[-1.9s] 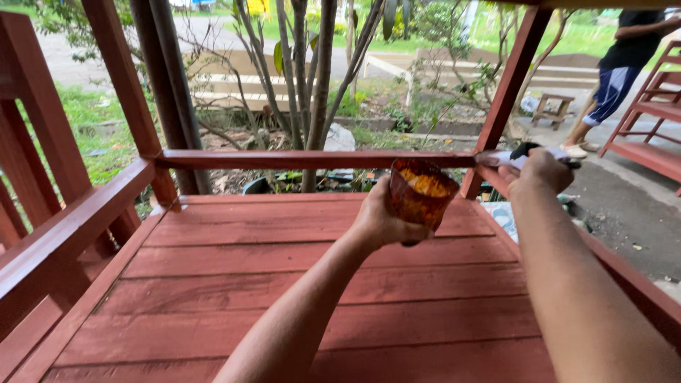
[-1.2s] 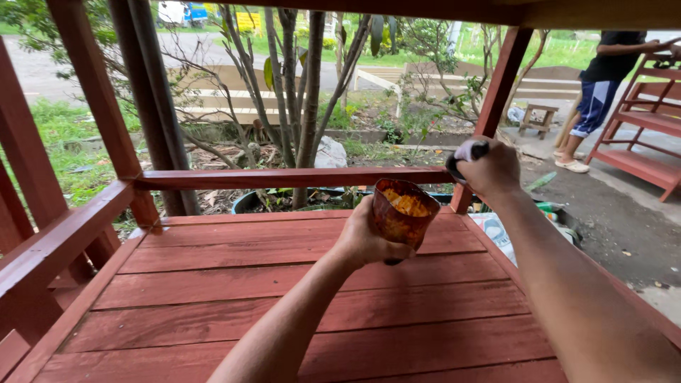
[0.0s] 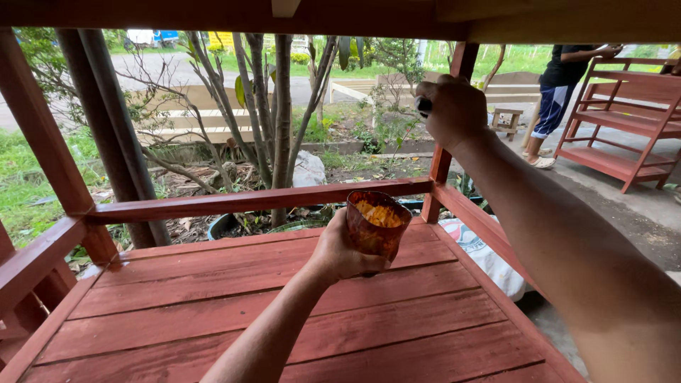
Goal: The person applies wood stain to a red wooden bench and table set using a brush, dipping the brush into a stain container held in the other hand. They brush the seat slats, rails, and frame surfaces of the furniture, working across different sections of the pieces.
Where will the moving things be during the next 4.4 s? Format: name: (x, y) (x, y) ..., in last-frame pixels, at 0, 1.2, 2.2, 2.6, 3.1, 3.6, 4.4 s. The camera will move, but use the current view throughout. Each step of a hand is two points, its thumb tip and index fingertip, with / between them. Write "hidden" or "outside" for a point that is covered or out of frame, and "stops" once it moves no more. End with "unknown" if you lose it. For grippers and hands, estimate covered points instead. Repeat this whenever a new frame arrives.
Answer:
amber plastic stain container: (376, 227) (366, 238) (351, 236) stops
paintbrush with black and white handle: (428, 104) (431, 165) (412, 226) (407, 218) (415, 212) (457, 225) (447, 224)
left hand: (395, 261)/(367, 204) (384, 272)/(351, 216) (369, 270)/(331, 218) stops
right hand: (432, 105)/(421, 99) (427, 165)/(425, 161) (407, 230)/(403, 225) (406, 219)/(404, 218) (416, 209)/(413, 206) (473, 221)/(471, 218) (460, 217)/(459, 222)

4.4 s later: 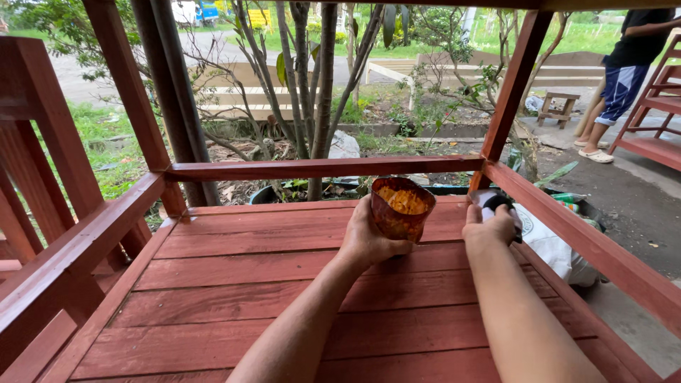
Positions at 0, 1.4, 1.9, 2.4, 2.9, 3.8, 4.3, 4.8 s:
amber plastic stain container: (400, 211) (354, 212) (273, 208) (214, 207) (194, 209) (268, 200) (346, 188) (358, 194)
paintbrush with black and white handle: (493, 206) (493, 141) (390, 136) (259, 142) (236, 159) (365, 178) (474, 174) (459, 180)
left hand: (415, 243)/(384, 192) (371, 246)/(343, 192) (294, 235)/(254, 200) (245, 228)/(181, 206) (228, 231)/(162, 214) (291, 227)/(237, 189) (366, 218)/(316, 178) (380, 221)/(329, 183)
right hand: (508, 200)/(505, 205) (482, 141)/(488, 133) (382, 138)/(392, 129) (251, 141)/(258, 136) (239, 158)/(239, 149) (363, 175)/(369, 172) (473, 170)/(481, 166) (452, 177)/(458, 173)

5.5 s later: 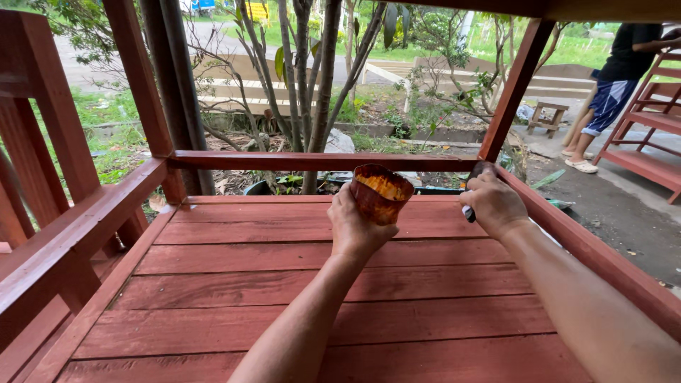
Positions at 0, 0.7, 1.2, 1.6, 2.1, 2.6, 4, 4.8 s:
amber plastic stain container: (380, 195) (412, 218) (442, 228) (421, 199) (420, 197) (411, 200) (425, 203) (431, 206)
paintbrush with black and white handle: (475, 189) (570, 197) (624, 280) (584, 290) (514, 214) (474, 184) (524, 192) (656, 262)
left hand: (397, 223)/(350, 175) (433, 257)/(380, 193) (464, 269)/(408, 203) (449, 231)/(388, 177) (442, 228)/(388, 176) (429, 229)/(380, 186) (448, 238)/(396, 180) (452, 241)/(399, 182)
right hand: (469, 200)/(462, 203) (582, 200)/(573, 197) (630, 278)/(610, 271) (605, 310)/(588, 313) (512, 227)/(500, 230) (472, 195)/(470, 203) (513, 194)/(523, 192) (672, 268)/(655, 269)

